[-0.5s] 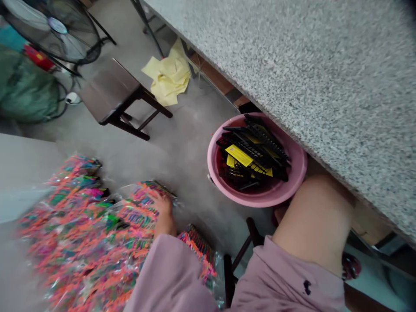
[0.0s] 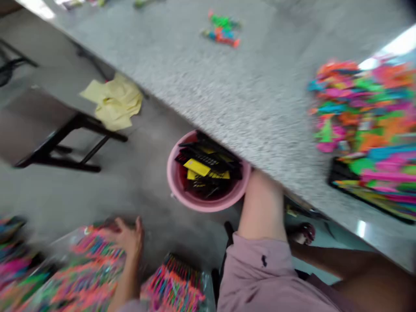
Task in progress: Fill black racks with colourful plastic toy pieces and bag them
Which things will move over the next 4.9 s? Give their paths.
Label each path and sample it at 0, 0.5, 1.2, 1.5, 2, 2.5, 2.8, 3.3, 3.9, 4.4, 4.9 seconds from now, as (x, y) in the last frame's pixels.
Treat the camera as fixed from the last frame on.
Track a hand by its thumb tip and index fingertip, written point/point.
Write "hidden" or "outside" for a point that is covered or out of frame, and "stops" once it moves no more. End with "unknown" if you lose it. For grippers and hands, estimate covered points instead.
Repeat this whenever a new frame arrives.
black rack filled with colourful toys: (378, 182) (394, 166) outside stops
orange plastic toy gun: hidden hidden outside outside outside outside (411, 200) hidden hidden hidden hidden
left hand: (139, 215)/(113, 214) (409, 202)/(382, 141) unknown

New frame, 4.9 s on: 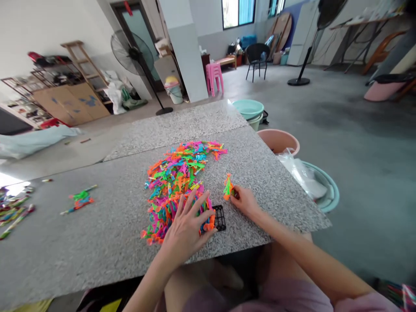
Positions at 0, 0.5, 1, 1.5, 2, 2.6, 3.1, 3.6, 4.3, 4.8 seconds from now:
green and orange plastic toy gun: (228, 187) (230, 199) (215, 209) hidden hidden hidden hidden hidden hidden hidden
pink and orange plastic toy gun: hidden hidden hidden (220, 154) (224, 171) (239, 174) (243, 222) (247, 223) (255, 216) (255, 219)
left hand: (212, 226)/(215, 215) (214, 224)/(216, 215) (215, 224)/(218, 212) (212, 227)/(218, 214) (208, 227)/(217, 214) (211, 226)/(202, 193) (250, 228)/(248, 227) (248, 232)/(250, 236) (255, 229)/(258, 233) (257, 227)/(258, 220)
right hand: (232, 196)/(232, 196) (222, 206)/(220, 203) (213, 209)/(209, 202) (224, 167)/(218, 162) (213, 178)/(210, 176) (252, 189)/(249, 189) (257, 223)/(261, 219) (249, 228)/(253, 226) (253, 220)/(265, 229) (263, 222)/(264, 223)

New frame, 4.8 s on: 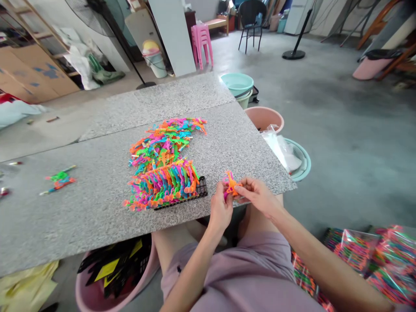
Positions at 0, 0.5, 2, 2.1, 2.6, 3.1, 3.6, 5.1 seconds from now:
pink and orange plastic toy gun: (230, 186) (227, 190) (235, 199) (235, 199) (234, 196) (231, 193) (220, 185) (210, 189)
left hand: (231, 193)/(232, 187) (228, 188)/(230, 195) (236, 195)/(238, 200) (236, 194)/(238, 200) (238, 195)/(235, 196) (236, 191)/(234, 190) (197, 190)/(200, 176) (193, 190)/(196, 175)
right hand: (234, 187)/(236, 189) (239, 194)/(242, 190) (244, 202)/(234, 200) (243, 202)/(234, 200) (240, 199)/(238, 204) (237, 198)/(238, 196) (211, 191)/(210, 188) (203, 193)/(204, 194)

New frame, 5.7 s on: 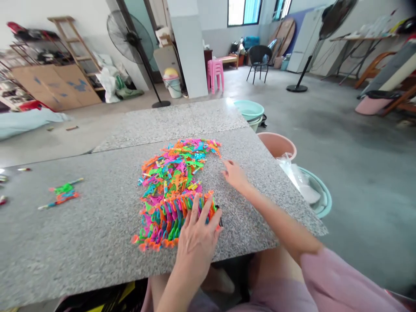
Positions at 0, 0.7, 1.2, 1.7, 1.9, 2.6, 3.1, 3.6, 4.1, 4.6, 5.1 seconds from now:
blue and orange plastic toy gun: (216, 153) (227, 177) (234, 192) (241, 185) (237, 198) (215, 210) hidden hidden hidden hidden hidden
blue plastic toy gun: hidden hidden hidden hidden hidden hidden (200, 158) (228, 172) (242, 182) (242, 216) (224, 225)
green plastic toy gun: hidden hidden hidden hidden hidden hidden (195, 166) (217, 180) (223, 179) stops
left hand: (216, 226)/(221, 214) (213, 236)/(219, 222) (217, 232)/(218, 212) (216, 233)/(219, 217) (216, 231)/(219, 219) (214, 230)/(220, 210) (209, 231)/(216, 219) (210, 230)/(216, 217) (212, 230)/(219, 215) (214, 234)/(219, 216) (211, 233)/(219, 215)
right hand: (225, 174)/(223, 168) (237, 182)/(229, 179) (230, 183)/(230, 186) (235, 205)/(238, 203) (237, 205)/(234, 201) (211, 210)/(206, 207) (207, 175)/(199, 163) (232, 186)/(220, 173) (244, 174)/(242, 177) (227, 235)/(228, 231) (220, 234)/(220, 231)

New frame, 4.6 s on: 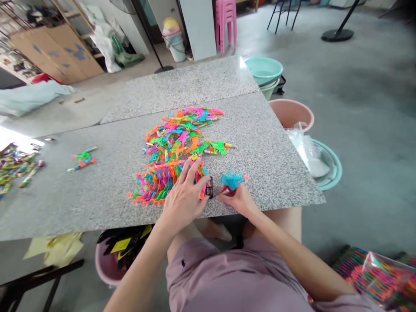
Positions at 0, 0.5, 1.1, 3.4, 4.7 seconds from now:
black rack filled with colourful toys: (171, 183) (171, 183) (171, 183) (241, 160) (248, 169)
blue plastic toy gun: (233, 180) (215, 188) (206, 180) hidden hidden
clear plastic bag: hidden hidden hidden (301, 145) (359, 152)
left hand: (205, 194)/(210, 180) (201, 193)/(210, 179) (206, 194)/(212, 180) (242, 192)/(250, 191) (266, 207)/(271, 196)
right hand: (218, 196)/(220, 194) (213, 196)/(213, 193) (220, 172)/(217, 169) (288, 160)/(288, 160) (397, 134)/(383, 152)

